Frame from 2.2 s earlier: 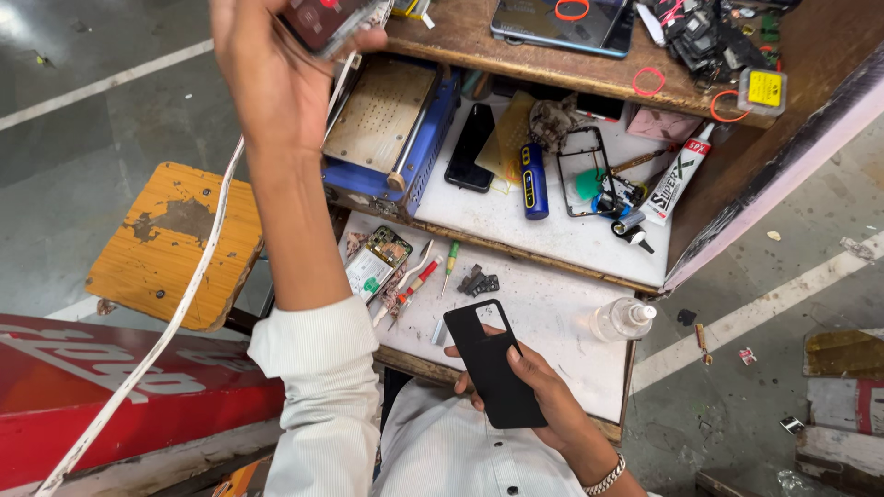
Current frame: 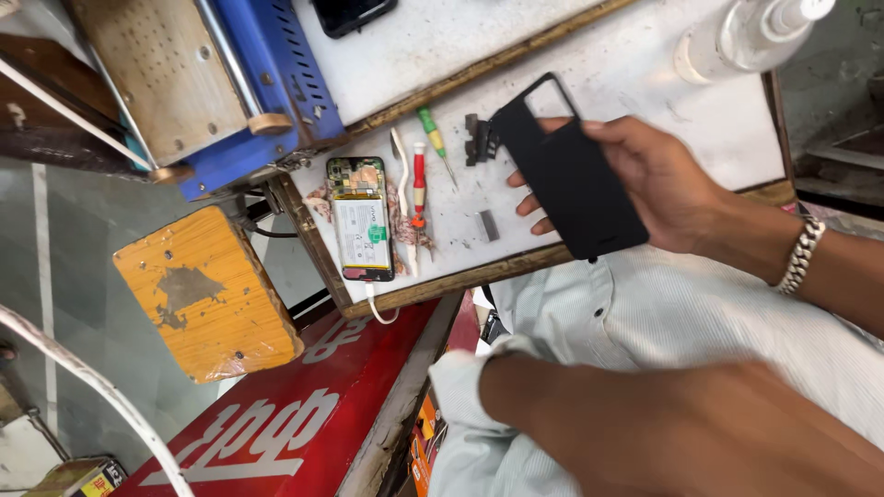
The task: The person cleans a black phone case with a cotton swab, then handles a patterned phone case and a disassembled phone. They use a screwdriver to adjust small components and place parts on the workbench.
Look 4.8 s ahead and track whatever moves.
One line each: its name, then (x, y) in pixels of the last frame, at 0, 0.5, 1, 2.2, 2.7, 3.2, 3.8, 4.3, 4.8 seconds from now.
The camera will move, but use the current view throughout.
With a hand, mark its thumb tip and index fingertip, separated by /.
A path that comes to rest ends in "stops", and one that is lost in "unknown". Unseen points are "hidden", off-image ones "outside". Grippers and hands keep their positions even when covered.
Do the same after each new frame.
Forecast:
black phone back cover: (570, 171) (563, 163) (582, 195) (602, 182) (604, 198) (621, 192) (620, 181) (603, 173) (599, 155)
white toothbrush: (403, 186) (404, 178) (364, 217) (343, 265) (473, 207) (497, 178) (507, 174) (476, 161) (492, 167)
patterned cloth rag: (406, 229) (391, 213) (374, 195) (436, 192) stops
right hand: (587, 121)/(526, 137) (542, 161)/(505, 129) (543, 191)/(507, 152) (563, 175)/(512, 118) (540, 182)/(502, 136) (551, 166)/(510, 126) (539, 121)/(528, 141) (502, 108)/(512, 128) (501, 74)/(491, 87)

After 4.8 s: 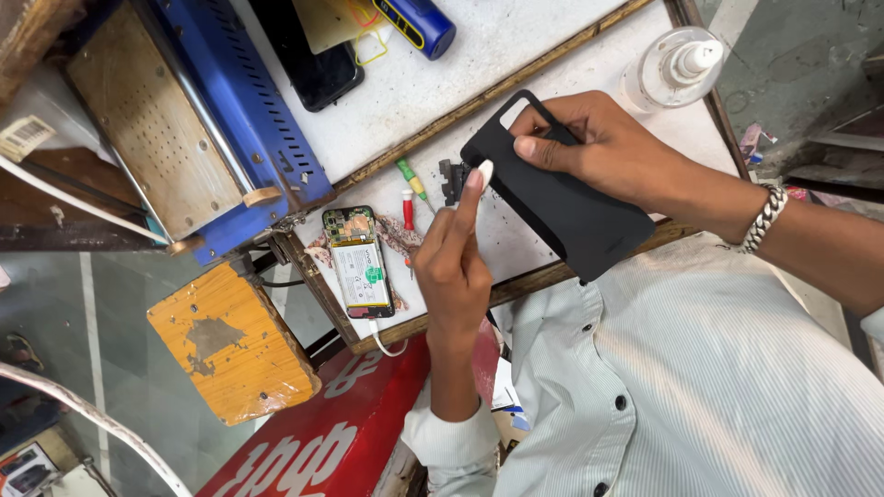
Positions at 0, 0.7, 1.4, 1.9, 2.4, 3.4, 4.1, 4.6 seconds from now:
black phone back cover: (557, 189) (549, 147) (536, 101) (531, 97) (538, 96) (456, 118) (523, 186) (522, 186)
white toothbrush: (471, 203) (532, 250) (481, 240) (537, 219) (476, 215) (390, 235) (411, 208) (430, 207)
left hand: (469, 246)/(485, 183) (509, 270)/(547, 223) (491, 249)/(468, 211) (524, 248)/(523, 188) (504, 237)/(499, 204) (416, 202)/(396, 187) (414, 237)/(406, 184) (427, 234)/(433, 177)
right hand: (457, 130)/(453, 139) (439, 79)/(435, 82) outside outside outside outside (466, 195)/(405, 145) (466, 183)/(419, 144)

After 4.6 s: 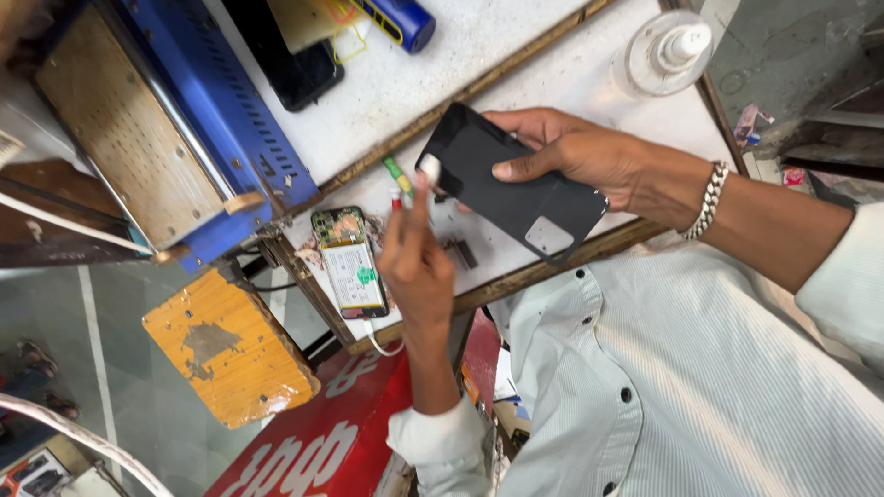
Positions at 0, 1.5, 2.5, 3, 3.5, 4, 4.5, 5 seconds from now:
black phone back cover: (511, 181) (530, 202) (521, 200) (510, 201) (491, 182) (483, 158) (478, 121) (499, 56)
white toothbrush: (421, 204) (442, 203) (487, 213) (472, 211) (463, 208) (498, 226) (509, 241) (520, 223)
left hand: (420, 231)/(422, 174) (431, 213)/(428, 202) (475, 214)/(470, 222) (475, 217)/(468, 227) (468, 226)/(466, 225) (493, 235)/(489, 237) (509, 251)/(504, 250) (512, 231)/(504, 235)
right hand: (453, 181)/(404, 142) (484, 207)/(437, 159) (490, 64)/(411, 168) (469, 55)/(379, 157) (470, 31)/(367, 129) (441, 76)/(374, 120) (429, 61)/(357, 81) outside

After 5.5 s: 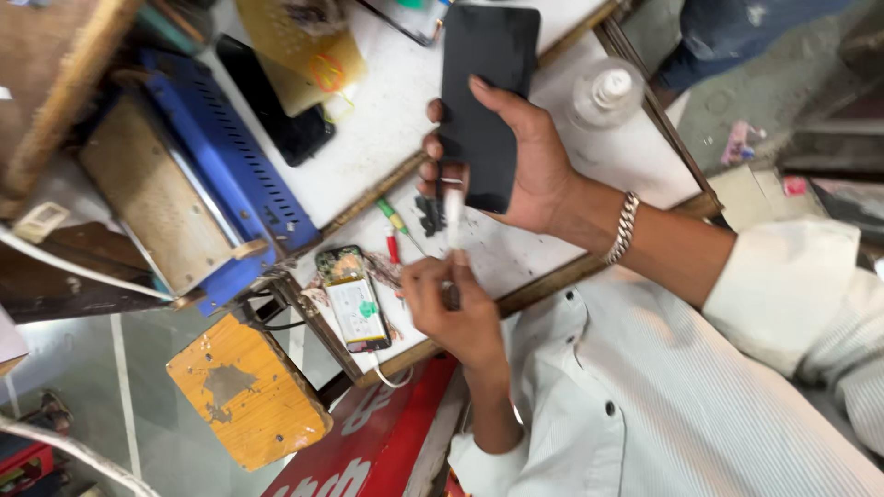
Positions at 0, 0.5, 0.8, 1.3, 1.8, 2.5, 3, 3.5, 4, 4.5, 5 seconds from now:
black phone back cover: (485, 108) (478, 118) (474, 113) (482, 118) (441, 118) (441, 151) (449, 186) (460, 188) (460, 199) (466, 201) (447, 193)
white toothbrush: (453, 248) (435, 252) (458, 250) (430, 242) (454, 259) (413, 239) (429, 256) (424, 265) (390, 244) (407, 258) (478, 260)
left hand: (475, 251)/(470, 256) (437, 258)/(434, 267) (454, 258)/(448, 260) (438, 248)/(432, 252) (455, 265)/(446, 259) (418, 244)/(411, 245) (419, 256)/(411, 260) (410, 267)/(405, 268) (398, 250)/(395, 253) (410, 261)/(406, 265) (467, 272)/(463, 266)
right hand: (433, 31)/(388, 85) (431, 34)/(390, 88) (432, 43)/(390, 102) (452, 111)/(407, 125) (422, 135)/(418, 105) (440, 156)/(423, 150) (451, 188)/(432, 181) (462, 195)/(443, 186) (463, 204)/(437, 189) (468, 205)/(441, 192) (429, 182)/(413, 185)

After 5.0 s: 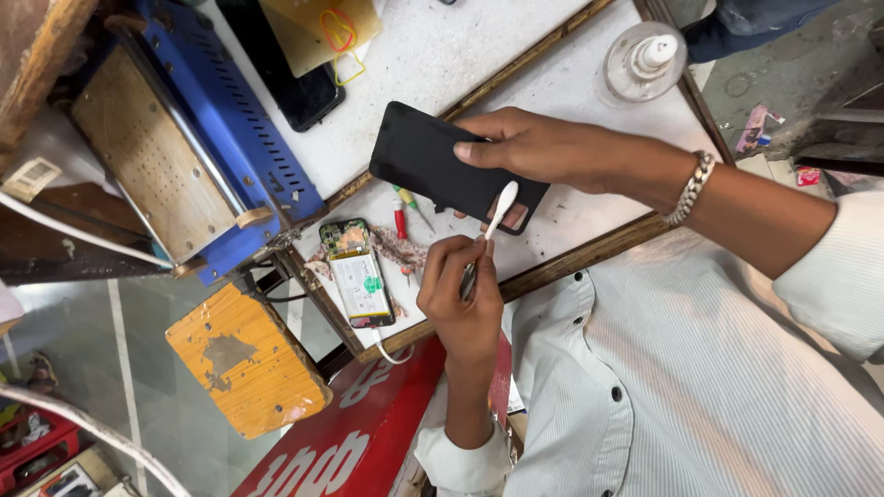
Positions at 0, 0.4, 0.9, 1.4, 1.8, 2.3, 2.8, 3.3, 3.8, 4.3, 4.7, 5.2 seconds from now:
black phone back cover: (459, 167) (443, 146) (459, 99) (443, 104) (449, 120) (477, 161) (494, 169) (483, 168) (487, 185) (484, 163) (463, 146) (451, 138)
white toothbrush: (486, 239) (447, 227) (482, 245) (457, 225) (504, 218) (413, 188) (354, 186) (421, 164) (355, 173) (490, 182) (488, 195) (452, 239)
left hand: (474, 250)/(471, 244) (454, 238)/(449, 239) (485, 250)/(481, 253) (478, 239)/(473, 240) (488, 223)/(482, 228) (432, 209)/(432, 200) (365, 197)/(355, 185) (416, 171)/(409, 157) (383, 189)/(372, 165) (470, 222)/(479, 176) (474, 238)/(483, 189) (446, 270)/(448, 235)
right hand: (441, 155)/(423, 157) (439, 134)/(410, 149) (464, 45)/(377, 96) (490, 46)/(378, 127) (476, 55)/(387, 119) (466, 103)/(437, 176) (478, 173)/(452, 161) (481, 188)/(443, 117) (484, 199)/(444, 143) (522, 61)/(428, 133) (491, 65)/(406, 113) (442, 113)/(397, 118)

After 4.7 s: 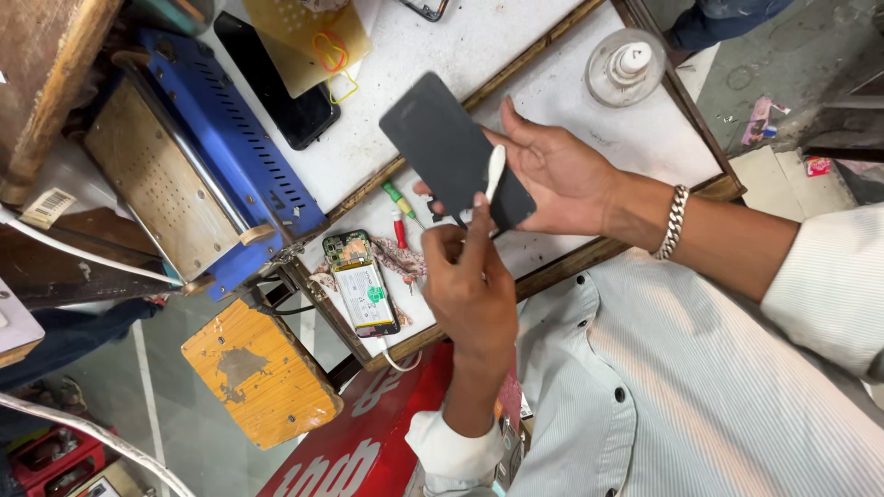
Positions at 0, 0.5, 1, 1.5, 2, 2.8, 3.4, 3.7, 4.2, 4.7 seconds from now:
black phone back cover: (457, 156) (444, 148) (457, 143) (443, 156) (441, 144) (430, 180) (479, 226) (487, 248) (504, 179) (513, 169)
white toothbrush: (486, 202) (453, 247) (257, 107) (261, 75) (269, 65) (276, 78) stops
smartphone with lit screen: hidden hidden hidden hidden hidden hidden hidden hidden (435, 361) outside
left hand: (475, 244)/(480, 196) (449, 277)/(448, 243) (284, 135)/(259, 75) (278, 97)/(248, 25) (247, 78)/(221, 29) (368, 164)/(339, 151) (396, 212)/(396, 202) outside/(756, 485) (465, 406)/(392, 313) (69, 184)/outside
right hand: (479, 77)/(400, 127) (434, 125)/(392, 132) (476, 161)/(437, 139) (452, 135)/(431, 158) (464, 132)/(429, 145) (490, 123)/(477, 170) (484, 179)/(498, 210) (484, 193)/(510, 223) (527, 158)/(529, 176) (528, 122)/(525, 152)

